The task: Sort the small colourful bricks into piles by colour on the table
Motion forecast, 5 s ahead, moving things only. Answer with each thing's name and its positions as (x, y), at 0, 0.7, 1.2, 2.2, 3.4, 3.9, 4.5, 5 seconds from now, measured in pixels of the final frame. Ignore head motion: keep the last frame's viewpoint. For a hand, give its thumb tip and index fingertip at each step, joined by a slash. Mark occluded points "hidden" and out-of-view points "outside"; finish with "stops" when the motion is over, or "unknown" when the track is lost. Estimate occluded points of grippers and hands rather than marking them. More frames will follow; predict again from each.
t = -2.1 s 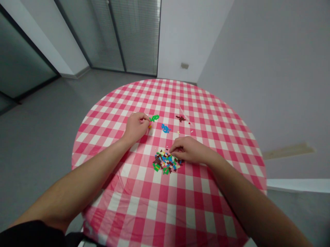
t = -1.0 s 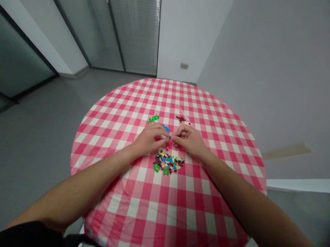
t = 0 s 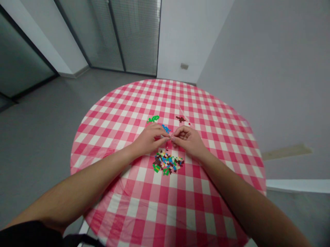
small green brick: (170, 138) (170, 138) (170, 138) (147, 122) (148, 122) hidden hidden hidden
small pink brick: (171, 138) (171, 138) (171, 138) (172, 137) (171, 135) (190, 128) hidden hidden
left hand: (170, 139)/(169, 139) (171, 139)/(169, 140) (170, 139)/(169, 141) (147, 121)/(147, 122) (147, 120)/(148, 122) (152, 124)/(153, 126) (164, 142)/(167, 144) (166, 150)/(170, 153)
right hand: (170, 138)/(176, 136) (169, 140)/(173, 136) (169, 141)/(173, 136) (171, 138)/(173, 135) (175, 137)/(172, 138) (192, 129)/(190, 129) (191, 130)/(189, 131) (190, 127)/(189, 127)

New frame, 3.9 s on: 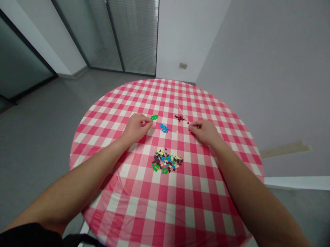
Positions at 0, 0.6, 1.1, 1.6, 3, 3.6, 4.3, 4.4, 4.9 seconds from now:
small dark brown brick: (166, 149) (166, 149) (166, 149) (165, 147) (167, 137) (185, 121) (180, 121) (180, 121) hidden
left hand: (150, 123)/(152, 125) (162, 141)/(165, 142) (165, 149)/(169, 152) (165, 146)/(165, 150) (167, 135)/(166, 139) (166, 135)/(163, 142) (165, 135)/(162, 142) (165, 135)/(162, 142) (161, 137)/(162, 142)
right hand: (191, 127)/(189, 128) (189, 129)/(188, 129) (189, 125)/(187, 125) (187, 126)/(186, 126) (169, 138)/(167, 138) (187, 122)/(186, 122) (184, 125)/(181, 124) stops

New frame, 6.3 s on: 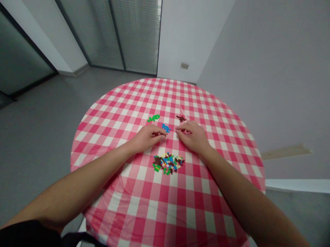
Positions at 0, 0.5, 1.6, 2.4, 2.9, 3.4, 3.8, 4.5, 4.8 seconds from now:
small reddish-brown brick: (167, 135) (166, 136) (168, 137) (168, 136) (183, 125) (184, 125) (183, 122) hidden hidden
left hand: (164, 136)/(167, 136) (166, 137)/(163, 137) (168, 138)/(165, 136) (168, 137)/(167, 136) (166, 135)/(167, 134) (164, 135)/(166, 134) (163, 137)/(167, 137) (153, 137)/(159, 137) (155, 138)/(161, 139)
right hand: (177, 130)/(176, 130) (170, 138)/(168, 138) (168, 139)/(167, 139) (169, 139)/(167, 138) (184, 126)/(183, 126) (186, 127)/(184, 127) (185, 126)/(181, 124) (172, 153)/(165, 155) (169, 153)/(165, 155)

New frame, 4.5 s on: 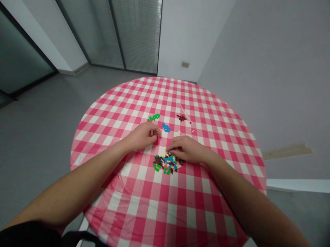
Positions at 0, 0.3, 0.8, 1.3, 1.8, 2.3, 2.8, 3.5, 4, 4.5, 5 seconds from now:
small blue brick: (167, 152) (167, 152) (170, 136) (170, 138) (170, 137) (169, 135) (164, 126) hidden hidden hidden hidden
left hand: (153, 136)/(160, 137) (155, 137)/(161, 138) (165, 137)/(167, 137) (166, 138)/(169, 140) (167, 136)/(168, 138) (168, 135)/(167, 139) (163, 127)/(162, 133) (160, 135)/(158, 140) (151, 156)/(152, 161) (150, 156)/(154, 159) (154, 154)/(159, 158)
right hand: (172, 152)/(165, 154) (170, 153)/(165, 155) (171, 138)/(171, 137) (169, 140)/(176, 137) (169, 138)/(175, 136) (170, 138)/(173, 138) (175, 140)/(173, 141) (171, 135)/(170, 136) stops

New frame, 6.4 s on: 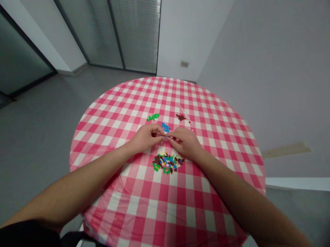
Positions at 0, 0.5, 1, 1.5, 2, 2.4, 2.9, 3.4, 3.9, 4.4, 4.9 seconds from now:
small cream brick: hidden hidden hidden hidden hidden (157, 149) (161, 141) (161, 135) (164, 138) stops
left hand: (166, 138)/(164, 138) (166, 138)/(164, 138) (164, 138)/(165, 137) (165, 138)/(163, 136) (158, 132)/(159, 134) (155, 149)/(158, 152) (159, 141)/(160, 143) (160, 136)/(160, 135) (164, 140)/(160, 138) (165, 140)/(163, 138) (163, 139)/(163, 136)

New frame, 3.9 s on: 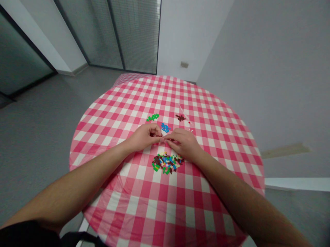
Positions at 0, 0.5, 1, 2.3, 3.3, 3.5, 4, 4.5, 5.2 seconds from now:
small cream brick: (163, 138) (164, 137) (164, 138) (182, 132) hidden hidden hidden hidden hidden
small pale yellow brick: hidden hidden hidden (164, 153) (164, 152) (164, 151) (165, 136) stops
left hand: (164, 140)/(159, 138) (164, 140)/(162, 138) (162, 139)/(163, 136) (155, 137)/(161, 137) (160, 153)/(165, 157) (162, 152)/(163, 156) (163, 136)/(164, 138) (167, 138)/(164, 136) (166, 137)/(163, 134)
right hand: (166, 140)/(163, 140) (167, 140)/(163, 140) (166, 140)/(163, 139) (184, 133)/(181, 133) (180, 131)/(177, 131) (180, 131)/(177, 131) (185, 124)/(183, 123) (169, 139)/(164, 138) (168, 139)/(161, 135)

